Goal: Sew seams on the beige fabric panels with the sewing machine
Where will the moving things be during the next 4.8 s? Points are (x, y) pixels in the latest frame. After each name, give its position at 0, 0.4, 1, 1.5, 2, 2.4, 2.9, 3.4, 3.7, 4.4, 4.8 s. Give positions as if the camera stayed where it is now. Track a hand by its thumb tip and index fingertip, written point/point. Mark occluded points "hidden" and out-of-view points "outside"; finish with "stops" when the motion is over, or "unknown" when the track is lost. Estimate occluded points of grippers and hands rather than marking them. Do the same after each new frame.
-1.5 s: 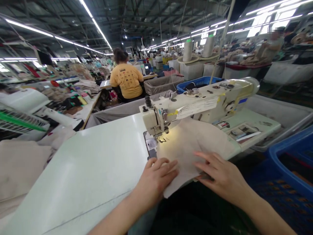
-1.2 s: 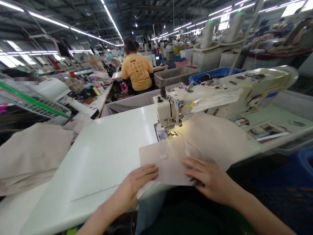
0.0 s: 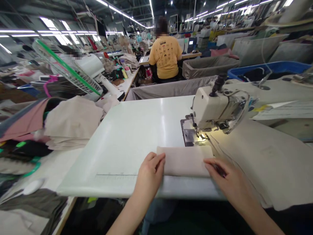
right hand: (207, 164)/(204, 163) (208, 166)/(205, 166) (208, 167)/(206, 168) (209, 167)/(206, 168) (208, 167)/(206, 167) (210, 162)/(207, 164) (210, 160)/(206, 160) (212, 160)/(207, 161) stops

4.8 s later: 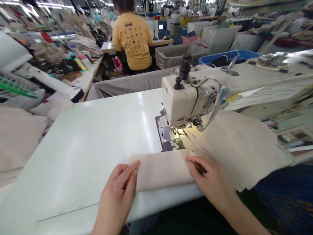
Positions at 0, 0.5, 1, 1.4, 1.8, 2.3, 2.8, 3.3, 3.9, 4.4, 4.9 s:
beige fabric panel: (162, 170) (163, 171) (164, 172) (164, 157) (166, 142) (167, 139) (167, 138) (165, 137) (157, 123) (156, 123) (155, 125)
dark thread snips: (200, 168) (201, 169) (199, 171) (190, 172) (183, 169) (184, 167) (183, 163) (185, 162) (180, 148) (183, 154) (185, 154)
left hand: (136, 172)/(140, 164) (135, 172)/(142, 164) (135, 172)/(141, 163) (145, 146)/(144, 144) (169, 133)/(168, 128) (169, 131)/(168, 125) (168, 129)/(167, 126) (179, 166)/(182, 159) (172, 141)/(174, 141) (169, 141)/(174, 134) (172, 149)/(172, 139)
right hand: (192, 163)/(186, 162) (191, 164)/(186, 162) (192, 167)/(187, 163) (189, 168)/(183, 165) (182, 167)/(179, 162) (182, 164)/(180, 162) (181, 161)/(180, 161) (184, 160)/(178, 155) (180, 147)/(174, 143) (183, 154)/(176, 147) (185, 154)/(179, 147)

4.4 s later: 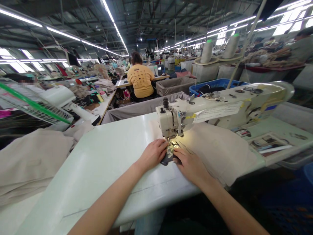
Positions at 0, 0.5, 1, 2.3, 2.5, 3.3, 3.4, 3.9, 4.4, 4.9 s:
beige fabric panel: (156, 136) (155, 138) (156, 136) (151, 159) (151, 163) (151, 161) (151, 161) (152, 158) (151, 148) (150, 145)
left hand: (166, 150)/(170, 144) (168, 156)/(168, 149) (168, 152)/(169, 145) (171, 156)/(172, 156) (173, 156)/(172, 156) (173, 155)/(172, 154) (172, 155)/(171, 154) (175, 166)/(176, 162) (171, 152)/(171, 152) (170, 150)/(169, 148)
right hand: (177, 160)/(172, 155) (178, 159)/(173, 155) (178, 159)/(174, 156) (181, 166)/(171, 158) (183, 166)/(172, 158) (182, 164)/(172, 156) (182, 164)/(172, 156) (183, 166)/(173, 157) (177, 154)/(170, 150) (178, 160)/(170, 154)

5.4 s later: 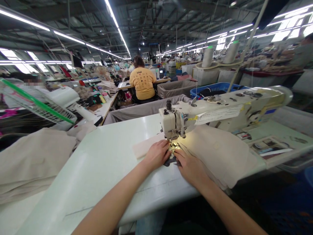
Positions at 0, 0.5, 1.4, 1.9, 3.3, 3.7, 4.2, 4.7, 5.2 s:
beige fabric panel: (152, 145) (149, 158) (163, 166) (154, 162) (154, 155) (154, 151) (153, 142) stops
dark thread snips: (178, 162) (179, 162) (187, 177) (182, 171) (180, 166) (178, 159) stops
left hand: (171, 151)/(172, 146) (164, 160)/(170, 158) (149, 155)/(147, 155) (173, 164)/(177, 155) (173, 164)/(175, 162) (174, 159)/(172, 160) (170, 148)/(170, 149) (170, 148)/(171, 146) (168, 149)/(170, 144)
right hand: (179, 161)/(172, 154) (180, 161)/(173, 155) (190, 178)/(179, 176) (189, 172)/(176, 166) (185, 165)/(174, 159) (181, 158)/(173, 156) (180, 155)/(172, 153) (181, 159)/(173, 154) (181, 159)/(173, 155)

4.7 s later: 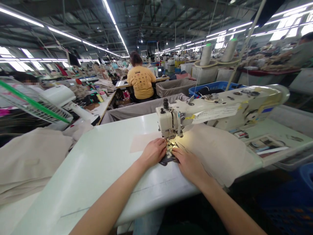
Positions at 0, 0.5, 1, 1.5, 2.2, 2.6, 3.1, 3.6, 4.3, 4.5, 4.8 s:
beige fabric panel: (149, 142) (149, 142) (172, 178) (172, 175) (172, 170) (169, 162) (168, 154) stops
dark thread snips: (176, 159) (175, 159) (177, 159) (176, 163) (178, 168) (176, 161) (180, 162) (180, 165) stops
left hand: (167, 147)/(169, 146) (166, 148)/(168, 144) (165, 156)/(167, 156) (168, 156)/(170, 151) (172, 169)/(175, 166) (171, 163)/(172, 161) (167, 155)/(170, 151) (167, 156)/(170, 150) (167, 157)/(172, 150) stops
right hand: (179, 158)/(170, 153) (178, 158)/(170, 154) (175, 158)/(171, 156) (174, 162)/(173, 161) (178, 168)/(173, 161) (175, 162)/(171, 156) (179, 161)/(177, 160) (180, 166)/(177, 165) stops

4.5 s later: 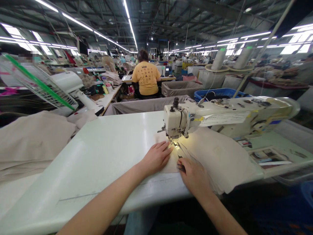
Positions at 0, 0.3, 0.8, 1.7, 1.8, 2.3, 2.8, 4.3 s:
beige fabric panel: (169, 153) (168, 153) (161, 170) (162, 169) (162, 169) (161, 173) (167, 176) (175, 177)
dark thread snips: (181, 166) (181, 165) (184, 166) (183, 166) (183, 167) (181, 168) (186, 173) (192, 177)
left hand: (169, 156)/(173, 149) (169, 158)/(173, 151) (165, 176)/(170, 167) (167, 168)/(167, 170) (166, 167)/(167, 171) (168, 170)/(169, 174) (169, 179)/(172, 181) (171, 175)/(174, 177)
right hand: (182, 167)/(178, 164) (182, 166)/(178, 163) (181, 165)/(178, 163) (178, 164)/(175, 165) (178, 165)/(175, 165) (177, 166)/(173, 167) (173, 174)/(173, 178) (175, 177)/(176, 178)

